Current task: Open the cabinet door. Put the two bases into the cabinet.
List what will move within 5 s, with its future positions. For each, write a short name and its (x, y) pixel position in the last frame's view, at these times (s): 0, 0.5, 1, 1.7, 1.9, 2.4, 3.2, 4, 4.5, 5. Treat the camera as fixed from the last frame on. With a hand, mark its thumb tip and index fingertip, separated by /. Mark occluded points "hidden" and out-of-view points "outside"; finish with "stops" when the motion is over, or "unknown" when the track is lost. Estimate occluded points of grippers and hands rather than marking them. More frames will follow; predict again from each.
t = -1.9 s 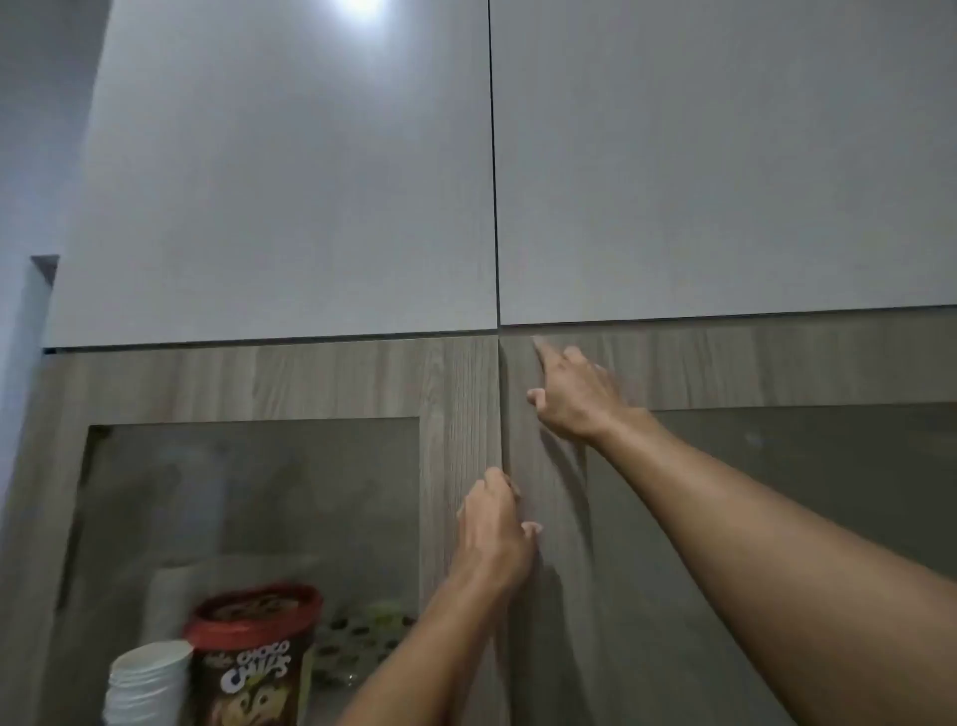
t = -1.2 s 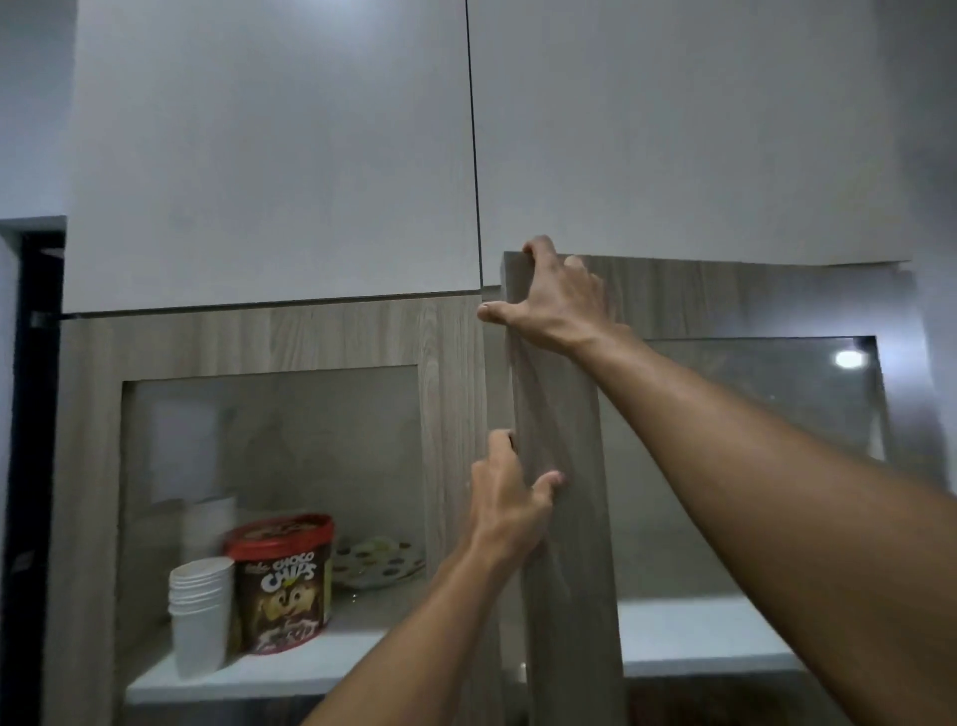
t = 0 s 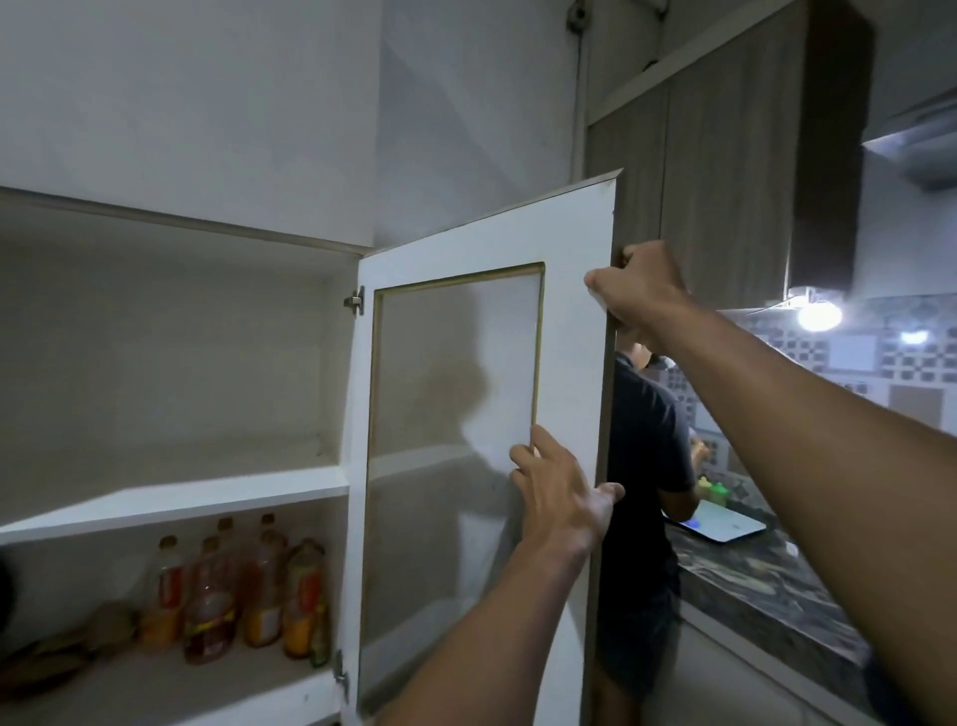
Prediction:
glass-panelled cabinet door: (467, 479) (388, 461) stops
round black kettle base: hidden hidden outside outside outside outside outside (89, 456) (137, 468) (141, 474)
round black kettle base: hidden hidden outside outside outside outside outside (213, 455) (221, 457) (207, 462)
left hand: (620, 483)/(544, 428) (528, 478)/(474, 449) outside unknown
right hand: (596, 287)/(603, 288) (602, 302)/(606, 269) outside outside outside outside outside (169, 485)/(224, 439) (188, 472)/(227, 457) (146, 480)/(187, 459)

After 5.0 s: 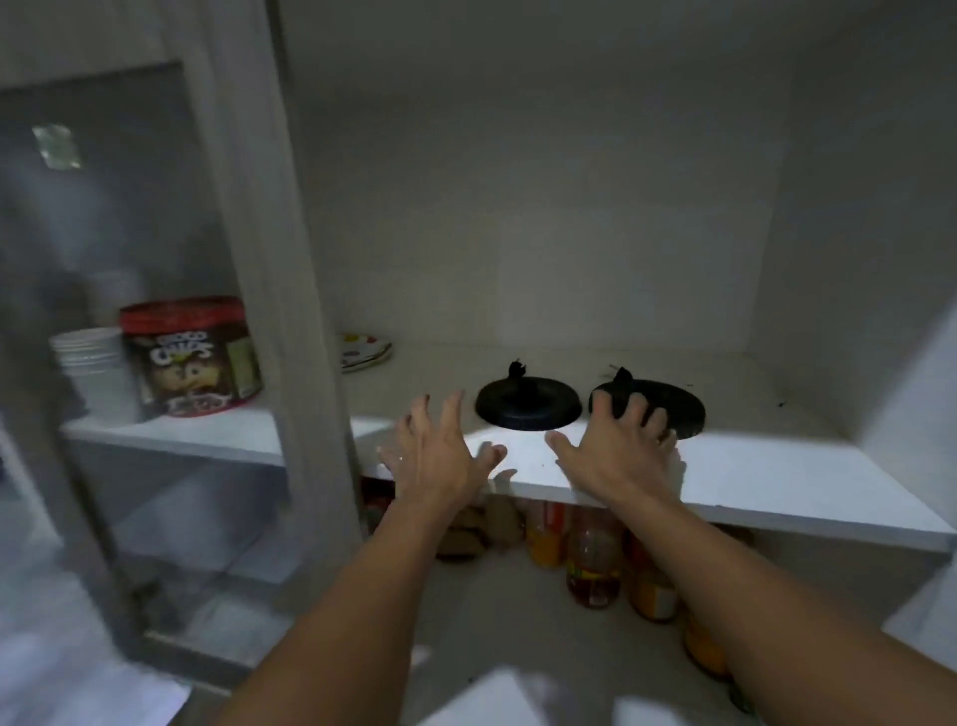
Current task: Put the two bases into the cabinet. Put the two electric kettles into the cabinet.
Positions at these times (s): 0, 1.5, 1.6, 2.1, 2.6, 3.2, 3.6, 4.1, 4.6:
steel electric kettle: hidden hidden hidden hidden (407, 378) (510, 315) (527, 327) (523, 339) (519, 336)
steel electric kettle: hidden hidden hidden hidden (847, 427) (649, 309) (632, 317) (657, 330) (632, 335)

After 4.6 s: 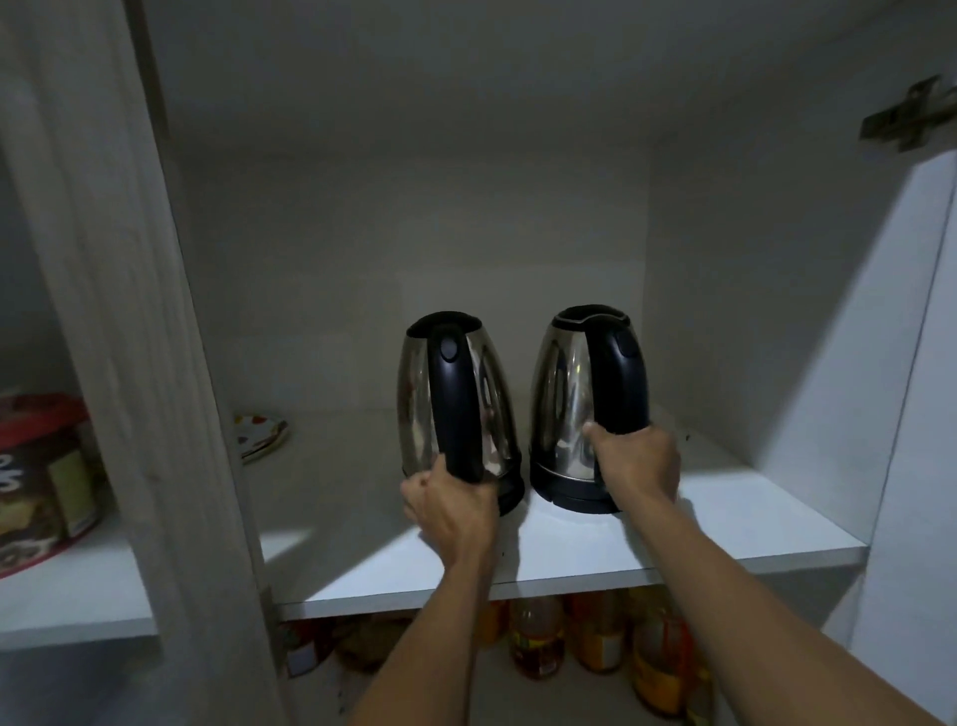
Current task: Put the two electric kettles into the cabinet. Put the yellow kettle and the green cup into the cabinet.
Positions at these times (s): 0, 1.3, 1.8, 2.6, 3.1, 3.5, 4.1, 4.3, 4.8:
steel electric kettle: (456, 407) (454, 361) stops
steel electric kettle: (589, 404) (549, 350) hidden hidden hidden (541, 358) stops
yellow plastic pitcher: hidden hidden hidden hidden hidden hidden (776, 502) (578, 423) (408, 399)
green lidded cup: hidden hidden hidden hidden hidden hidden outside (316, 519) (296, 429)
left hand: (486, 470)/(464, 457) (458, 432)/(426, 429) unknown
right hand: (584, 425)/(608, 436) (542, 411)/(586, 408) unknown

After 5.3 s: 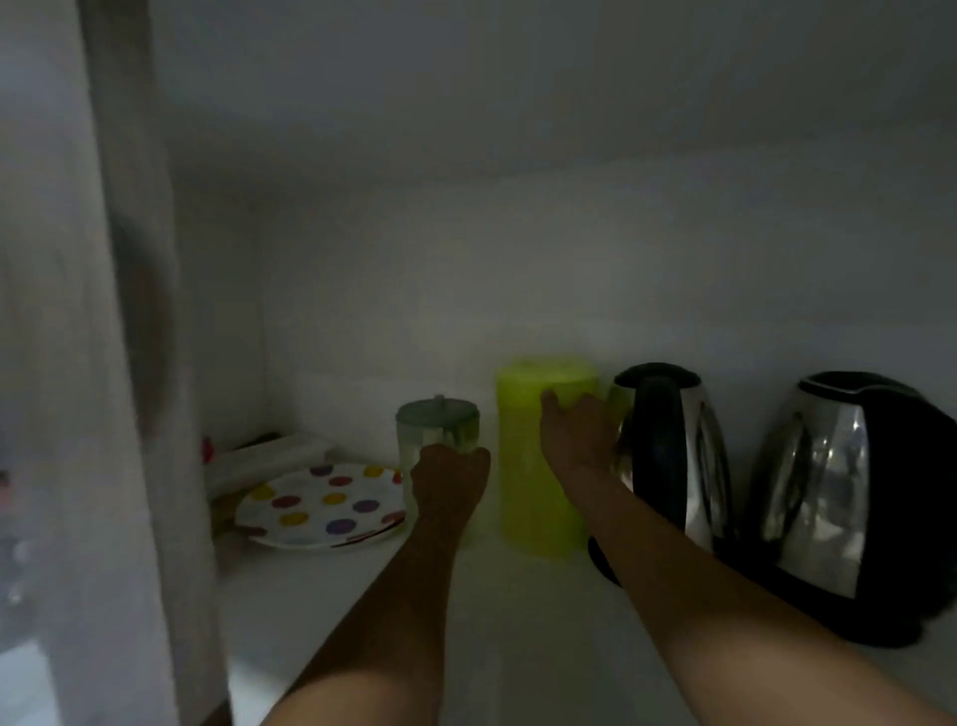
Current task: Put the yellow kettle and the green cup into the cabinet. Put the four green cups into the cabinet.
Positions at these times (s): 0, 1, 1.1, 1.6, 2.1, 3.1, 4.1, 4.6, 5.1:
left hand: (479, 451)/(466, 466) (508, 683)/(472, 629) outside/(467, 674) unknown
right hand: (548, 387)/(585, 391) (588, 612)/(651, 599) (580, 637)/(658, 619) unknown

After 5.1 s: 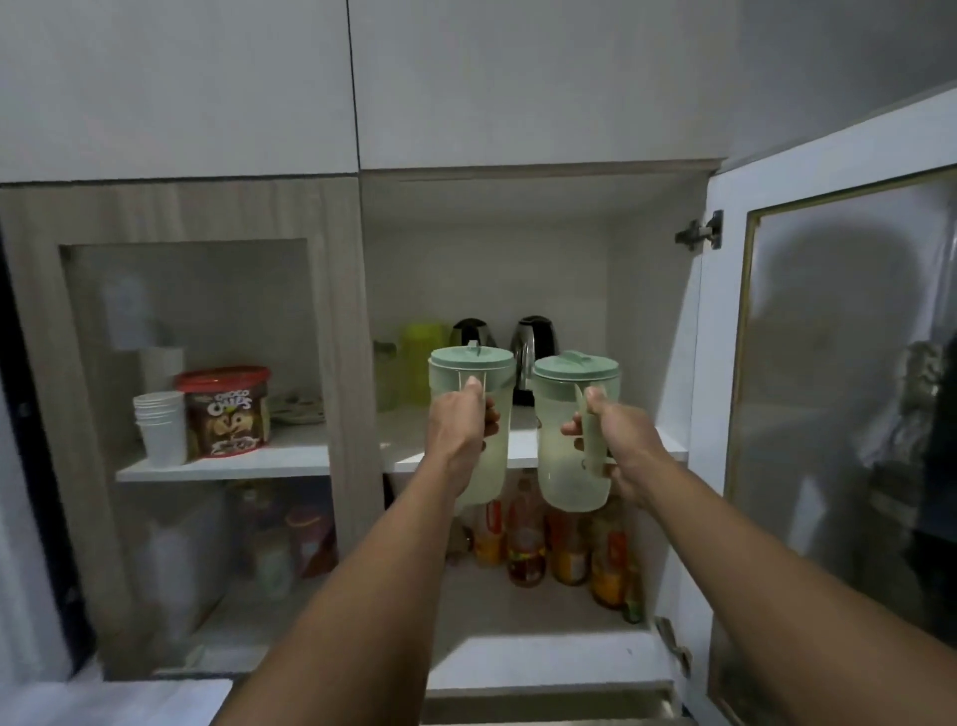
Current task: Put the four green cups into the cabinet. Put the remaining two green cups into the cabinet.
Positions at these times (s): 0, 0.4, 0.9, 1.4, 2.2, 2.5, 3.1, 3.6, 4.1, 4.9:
green lidded cup: (471, 424) (525, 394) (559, 384) (568, 375) stops
green lidded cup: (576, 431) (608, 394) (624, 384) (614, 374) stops
left hand: (473, 382)/(498, 401) (526, 364)/(543, 378) (568, 364)/(576, 380) (575, 349)/(581, 368) (505, 391)/(506, 411) (402, 406)/(401, 425) unknown
right hand: (590, 388)/(569, 417) (617, 364)/(602, 381) (624, 363)/(613, 375) (618, 350)/(607, 369) (588, 381)/(587, 413) (485, 385)/(496, 423) outside unknown

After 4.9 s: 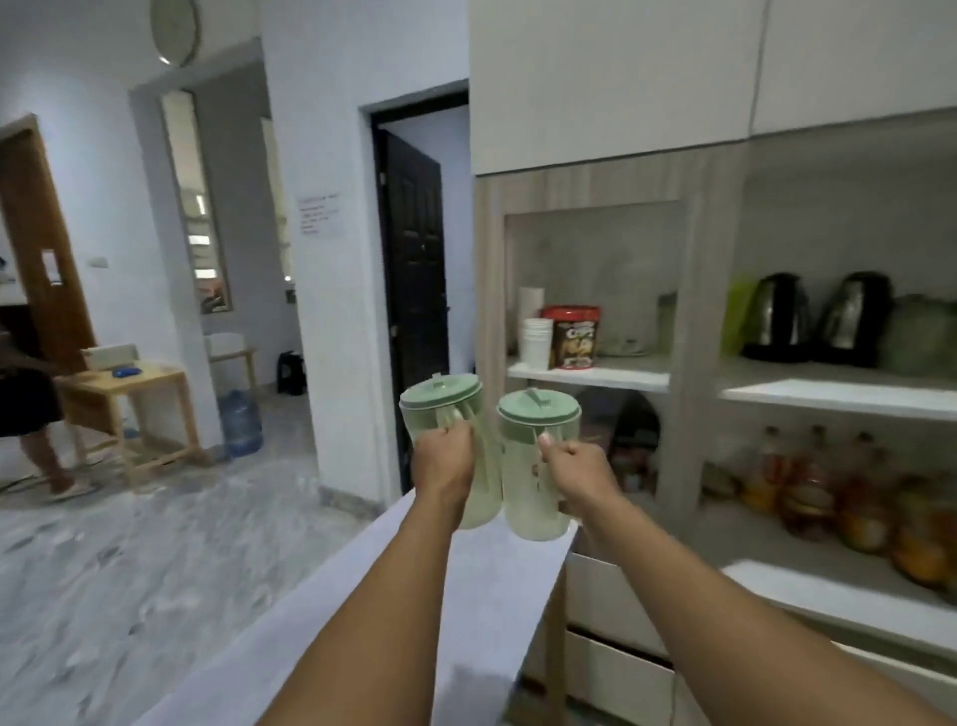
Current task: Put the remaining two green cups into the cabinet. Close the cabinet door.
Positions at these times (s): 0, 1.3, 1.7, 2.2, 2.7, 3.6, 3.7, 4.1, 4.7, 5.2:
green lidded cup: (452, 449) (793, 329) (737, 320) stops
green lidded cup: (538, 463) (864, 333) (781, 326) (766, 319) (757, 323) stops
left hand: (466, 425)/(478, 435) (785, 319)/(797, 331) (734, 315)/(724, 321) (713, 305)/(705, 317) (765, 328)/(763, 339) outside outside outside outside outside
right hand: (538, 437)/(532, 469) (863, 319)/(851, 336) (782, 313)/(773, 327) (763, 309)/(755, 324) (865, 322)/(852, 346) outside outside unknown

